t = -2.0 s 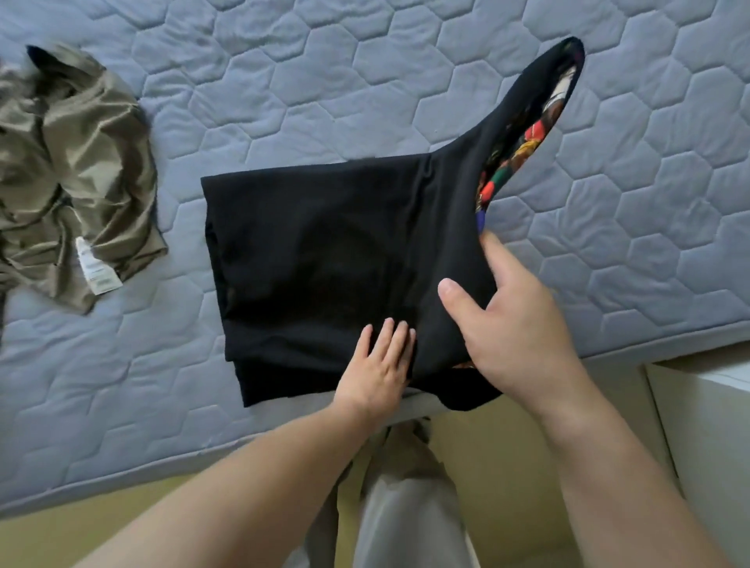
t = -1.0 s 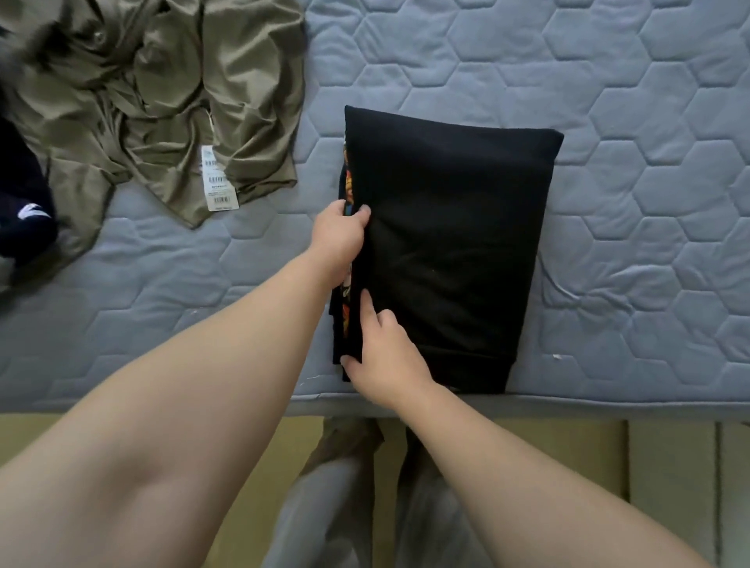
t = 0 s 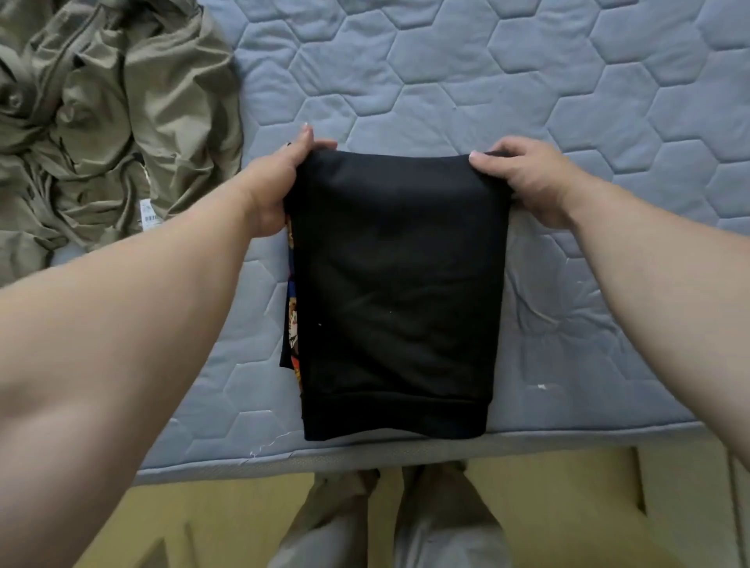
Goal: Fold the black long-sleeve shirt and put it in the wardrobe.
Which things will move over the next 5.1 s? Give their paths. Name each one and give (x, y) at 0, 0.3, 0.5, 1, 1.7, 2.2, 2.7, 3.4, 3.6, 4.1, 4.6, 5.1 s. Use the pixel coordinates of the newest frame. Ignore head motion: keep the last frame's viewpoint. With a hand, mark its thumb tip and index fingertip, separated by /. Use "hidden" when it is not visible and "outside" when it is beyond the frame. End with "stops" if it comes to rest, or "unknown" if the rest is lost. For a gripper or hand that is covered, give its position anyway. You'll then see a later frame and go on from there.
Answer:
left hand: (310, 126)/(336, 151) (322, 132)/(326, 171) (319, 136)/(319, 171) (331, 180)/(302, 201) (324, 307)/(307, 327) (322, 337)/(308, 343) (323, 348)/(292, 316) (306, 347)/(278, 308) (387, 332)/(368, 284) (270, 373)/(234, 344) (343, 343)/(322, 296) (368, 300)/(354, 251)
right hand: (465, 156)/(476, 168) (471, 141)/(483, 180) (473, 144)/(514, 186) (493, 177)/(502, 203) (472, 306)/(490, 325) (466, 341)/(486, 359) (458, 352)/(500, 332) (456, 337)/(493, 307) (413, 310)/(440, 272) (488, 351)/(527, 323) (412, 320)/(433, 281) (416, 274)/(443, 231)

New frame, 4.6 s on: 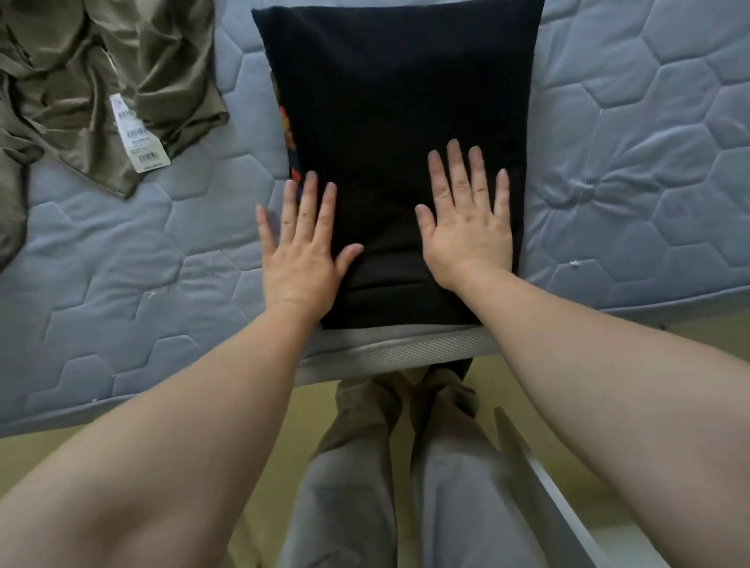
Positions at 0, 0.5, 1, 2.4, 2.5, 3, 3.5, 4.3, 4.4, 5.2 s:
black long-sleeve shirt: (401, 158) (404, 167) (406, 187) (405, 171) (404, 173) (404, 180) (405, 189) (413, 193) (416, 199) (419, 258)
left hand: (352, 239)/(323, 186) (374, 170)/(352, 110) (359, 82)/(317, 42) (352, 153)/(323, 101) (352, 115)/(323, 64) (350, 65)/(327, 16) (343, 29)/(319, 25) (465, 102)/(448, 80) (462, 145)/(440, 118) (446, 325)/(458, 298)
right hand: (425, 205)/(445, 156) (426, 136)/(454, 79) (422, 62)/(458, 16) (436, 230)/(434, 182) (421, 193)/(425, 140) (415, 233)/(407, 187) (440, 101)/(454, 42) (380, 214)/(360, 209) (383, 198)/(365, 200) (505, 191)/(508, 228)

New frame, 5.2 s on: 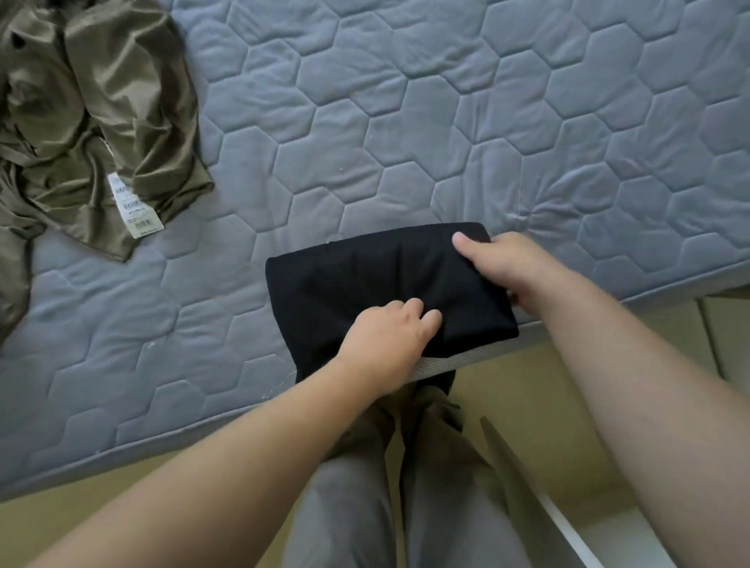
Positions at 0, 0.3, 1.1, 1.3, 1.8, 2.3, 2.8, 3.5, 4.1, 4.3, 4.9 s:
black long-sleeve shirt: (389, 290) (386, 295) (384, 297) (380, 306) hidden hidden hidden hidden hidden hidden hidden
left hand: (417, 346)/(425, 321) (366, 282)/(339, 262) (310, 276)/(292, 309) (300, 262)/(295, 303) unknown
right hand: (452, 231)/(461, 258) (453, 244)/(477, 262) (454, 234)/(469, 273) (470, 241)/(474, 287) unknown

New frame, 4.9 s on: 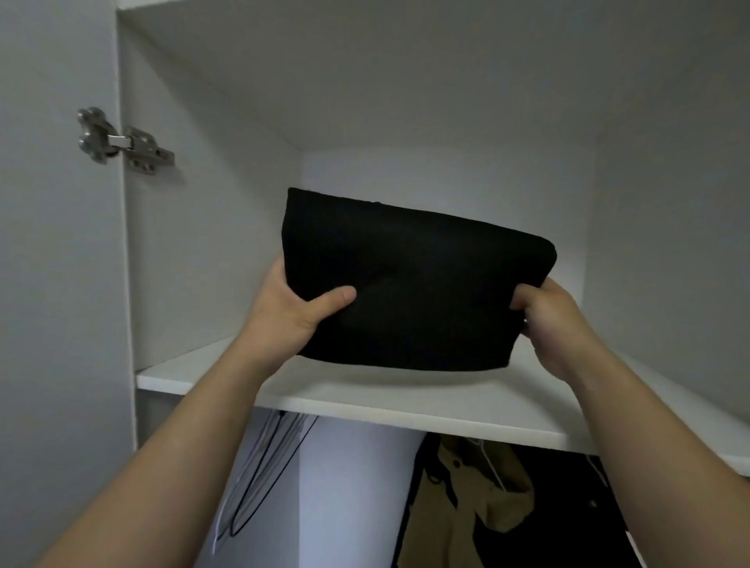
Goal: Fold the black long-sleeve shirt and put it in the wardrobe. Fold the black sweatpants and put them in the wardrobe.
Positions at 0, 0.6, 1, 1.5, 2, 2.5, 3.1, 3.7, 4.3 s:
black long-sleeve shirt: (410, 287) (437, 341) (433, 346) (444, 330) (440, 315) (440, 309) (444, 312) (444, 312) hidden
left hand: (353, 294)/(326, 249) (369, 355)/(395, 333) (388, 369)/(417, 327) (414, 342)/(417, 311) (416, 331)/(412, 305) (414, 323)/(409, 309) (444, 300)/(438, 296) (662, 431)/(678, 405) unknown
right hand: (511, 305)/(501, 281) (551, 374)/(522, 336) (517, 365)/(480, 324) (469, 345)/(489, 327) (473, 332)/(477, 317) (470, 332)/(472, 315) (484, 290)/(487, 301) (745, 436)/(746, 436) unknown

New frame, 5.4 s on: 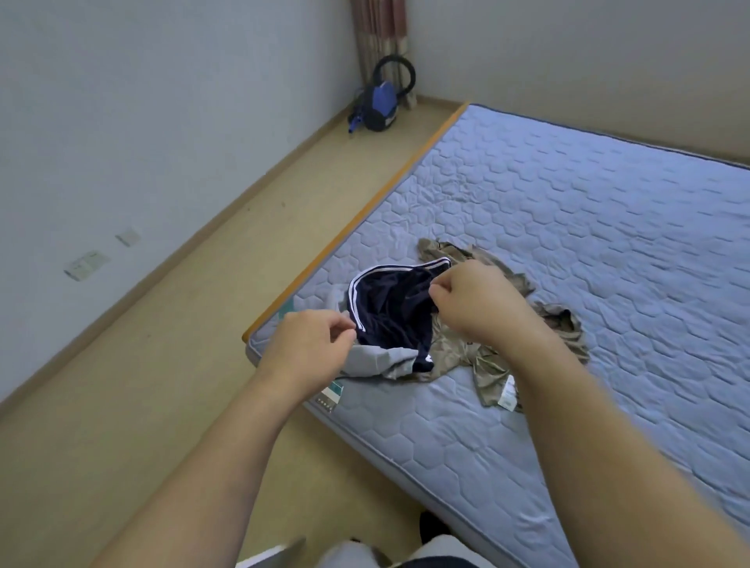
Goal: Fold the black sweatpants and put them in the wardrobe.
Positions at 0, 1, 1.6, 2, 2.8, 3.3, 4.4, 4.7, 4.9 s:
black sweatpants with white stripes: (393, 310) (386, 295) (398, 286) (438, 272) (663, 226) outside outside outside outside
left hand: (350, 328)/(354, 328) (367, 330)/(365, 329) (386, 314)/(393, 302) (426, 240)/(451, 225) unknown
right hand: (444, 286)/(452, 309) (394, 349)/(392, 355) (413, 358)/(423, 362) (409, 305)/(438, 302) outside unknown

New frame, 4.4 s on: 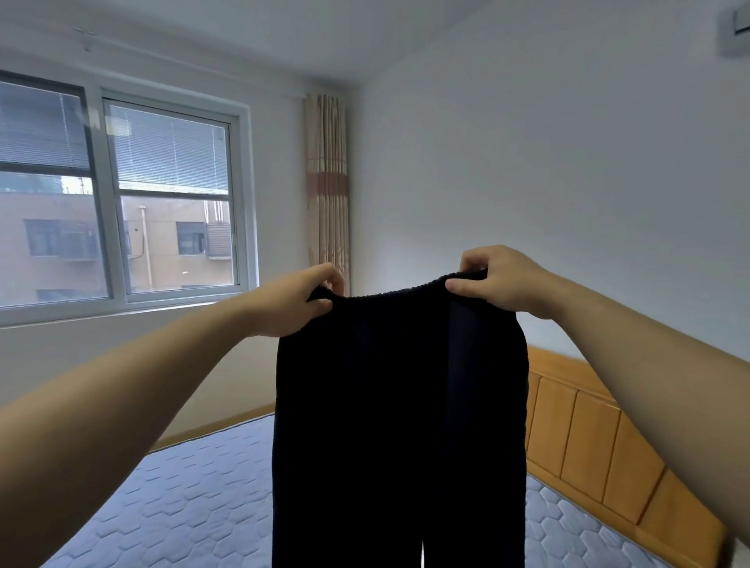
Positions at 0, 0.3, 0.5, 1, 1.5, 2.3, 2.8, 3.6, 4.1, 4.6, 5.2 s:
black sweatpants with white stripes: (401, 427) (408, 421) (408, 414) (401, 417) (417, 428) (424, 445) (409, 452) (444, 454) (428, 484) (456, 502) (526, 432)
left hand: (332, 302)/(340, 296) (352, 319)/(338, 311) (345, 289)/(329, 287) (352, 286)/(349, 278) (387, 296)/(374, 296) (432, 321)/(439, 307) (403, 311)/(412, 321) (442, 327)/(425, 302) (441, 320)/(436, 331) (470, 336)/(452, 335) (508, 352)/(505, 344)
right hand: (446, 283)/(463, 288) (451, 284)/(466, 288) (451, 287)/(474, 290) (457, 293)/(478, 289) (449, 307)/(451, 300) (470, 314)/(447, 311) (456, 353)/(444, 341) (467, 340)/(456, 340) (452, 324)/(457, 314) (479, 385)/(471, 378) (522, 361)/(521, 357)

